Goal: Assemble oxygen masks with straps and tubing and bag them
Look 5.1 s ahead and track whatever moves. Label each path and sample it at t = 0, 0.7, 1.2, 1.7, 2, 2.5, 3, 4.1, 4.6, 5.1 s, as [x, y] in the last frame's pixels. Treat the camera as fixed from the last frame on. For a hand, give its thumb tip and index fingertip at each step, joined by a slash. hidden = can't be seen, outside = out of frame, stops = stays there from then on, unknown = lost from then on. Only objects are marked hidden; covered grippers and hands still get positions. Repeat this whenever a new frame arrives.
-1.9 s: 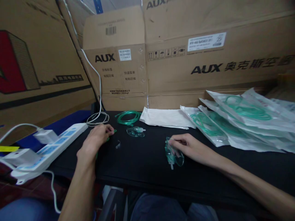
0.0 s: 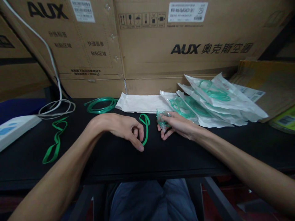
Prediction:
clear green oxygen mask: [163, 120] [163, 120] [160, 118] [160, 118] [159, 119] [158, 118] [156, 120] [158, 127] [155, 125] [149, 120]
green elastic strap: [146, 129] [153, 123] [151, 117] [153, 118] [150, 120] [149, 119] [147, 122] hidden [149, 119] [152, 113]
left hand: [143, 150]/[141, 145] [155, 126]/[147, 127] [151, 114]/[151, 113] [150, 117]/[149, 118] [147, 118]/[148, 119] [147, 117]/[147, 118] [149, 118]/[151, 117] [161, 125]/[158, 120] [157, 122]/[157, 118] [151, 118]/[151, 114]
right hand: [158, 119]/[159, 122] [157, 115]/[157, 120] [159, 109]/[156, 118] [157, 109]/[158, 117] [153, 113]/[159, 115] [154, 116]/[160, 114] [152, 128]/[158, 119] [154, 118]/[155, 121] [158, 113]/[159, 116] [167, 104]/[170, 107]

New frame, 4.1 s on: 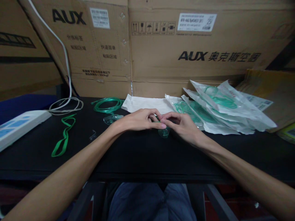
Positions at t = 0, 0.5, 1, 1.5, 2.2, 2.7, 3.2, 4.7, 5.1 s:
clear green oxygen mask: [163, 130] [160, 127] [154, 122] [158, 117] [205, 94] [188, 102] [180, 108] [169, 116] [168, 117]
green elastic strap: hidden [158, 120] [161, 114] [155, 121] [153, 111] [165, 126] [166, 121] [161, 124] [161, 126]
left hand: [167, 127]/[163, 122] [162, 124]/[162, 120] [156, 120]/[157, 116] [160, 111]/[161, 115] [159, 115]/[155, 118] [160, 122]/[157, 122] [166, 139]/[162, 138] [162, 117]/[161, 116] [161, 117]/[161, 114]
right hand: [160, 120]/[160, 123] [164, 116]/[165, 119] [174, 107]/[176, 111] [160, 135]/[157, 105] [209, 85]/[204, 89] [189, 92]/[183, 98] [178, 99]/[175, 108] [165, 114]/[162, 116] [163, 117]/[161, 118]

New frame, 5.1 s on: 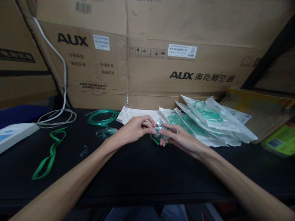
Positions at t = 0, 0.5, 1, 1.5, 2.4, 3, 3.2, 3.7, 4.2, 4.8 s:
clear green oxygen mask: [162, 131] [159, 133] [158, 137] [157, 138] [158, 137] [153, 135] [157, 140] [158, 139] [151, 136] [158, 133]
green elastic strap: [155, 140] [157, 142] [154, 142] [152, 141] [136, 157] [133, 152] [133, 154] [135, 153] [139, 151] [141, 149]
left hand: [156, 131]/[155, 128] [157, 133]/[159, 132] [156, 134]/[158, 133] [159, 135]/[158, 132] [163, 141]/[161, 132] [156, 136]/[157, 132] [158, 137]/[159, 134] [158, 137]/[159, 135] [152, 133]/[153, 131] [158, 129]/[159, 130]
right hand: [158, 131]/[156, 132] [158, 133]/[160, 127] [157, 134]/[158, 135] [158, 133]/[158, 135] [160, 133]/[160, 135] [163, 132]/[164, 134] [160, 135]/[161, 134] [162, 134]/[161, 137] [170, 127]/[174, 131] [166, 127]/[161, 126]

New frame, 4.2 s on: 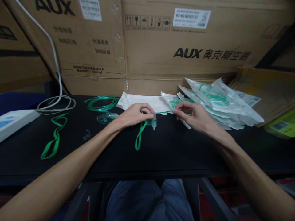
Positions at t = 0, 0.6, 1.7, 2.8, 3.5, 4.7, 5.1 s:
clear green oxygen mask: [152, 120] [159, 116] [165, 119] [166, 117] [167, 124] [167, 125] [169, 124]
green elastic strap: [140, 134] [142, 132] [160, 137] [162, 116] [148, 123] [147, 124] [148, 125]
coiled green tubing: [102, 103] [102, 103] [102, 103] [102, 103] [102, 103] [102, 101] [84, 65]
left hand: [153, 117]/[154, 115] [160, 113]/[160, 113] [157, 111]/[156, 113] [162, 118]/[162, 120] [127, 90]/[130, 93] [109, 98]/[105, 101] [87, 68]/[90, 71]
right hand: [172, 110]/[176, 114] [168, 110]/[162, 109] [159, 120]/[158, 116] [165, 108]/[160, 114] [159, 119]/[158, 115] [158, 121]/[156, 117] [160, 122]/[157, 116]

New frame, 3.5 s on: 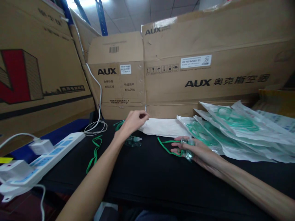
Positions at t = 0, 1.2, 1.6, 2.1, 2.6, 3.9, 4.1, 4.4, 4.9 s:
clear green oxygen mask: [186, 149] [187, 150] [189, 149] [231, 176] [196, 149] [199, 186] [200, 187] [204, 190] [205, 192]
green elastic strap: [168, 147] [166, 148] [167, 149] [228, 211] [190, 170] outside outside outside outside
coiled green tubing: [121, 125] [128, 125] [121, 102] [168, 157] [166, 159] [174, 162] [173, 163] [173, 165] [175, 167]
left hand: [149, 117]/[150, 119] [133, 122]/[130, 124] [122, 103]/[123, 105] [176, 172]/[179, 164] [182, 185]/[178, 173] [156, 147]/[157, 149] [153, 156]/[157, 157] [154, 158]/[156, 159] [157, 166]/[160, 165]
right hand: [177, 143]/[176, 140] [177, 146]/[175, 141] [179, 146]/[175, 140] [214, 171]/[206, 165] [179, 149]/[185, 151] [192, 189]/[191, 189] [192, 191]/[191, 190] [195, 195]/[191, 193] [192, 194]/[189, 191]

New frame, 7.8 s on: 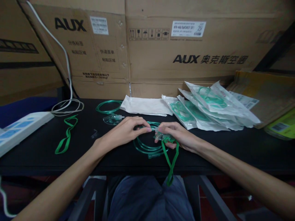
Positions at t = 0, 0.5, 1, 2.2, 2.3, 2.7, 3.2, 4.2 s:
clear green oxygen mask: [165, 136] [164, 137] [164, 135] [161, 123] [161, 124] [160, 130] [158, 123] [165, 120]
green elastic strap: [171, 162] [171, 162] [171, 161] [166, 143] [168, 140] [168, 145] [172, 135] [172, 129]
coiled green tubing: [149, 139] [150, 140] [150, 140] [149, 140] [149, 140] [149, 141] [157, 132] [161, 128]
left hand: [151, 130]/[151, 130] [151, 134]/[151, 133] [152, 133]/[151, 132] [150, 128]/[147, 132] [151, 128]/[148, 133] [150, 127]/[151, 121] [154, 116]/[152, 117] [154, 115]/[156, 117]
right hand: [157, 128]/[158, 135] [156, 130]/[157, 136] [156, 128]/[156, 136] [168, 114]/[166, 121] [167, 116]/[166, 125] [162, 121]/[162, 127] [159, 113]/[160, 112] [159, 115]/[160, 115]

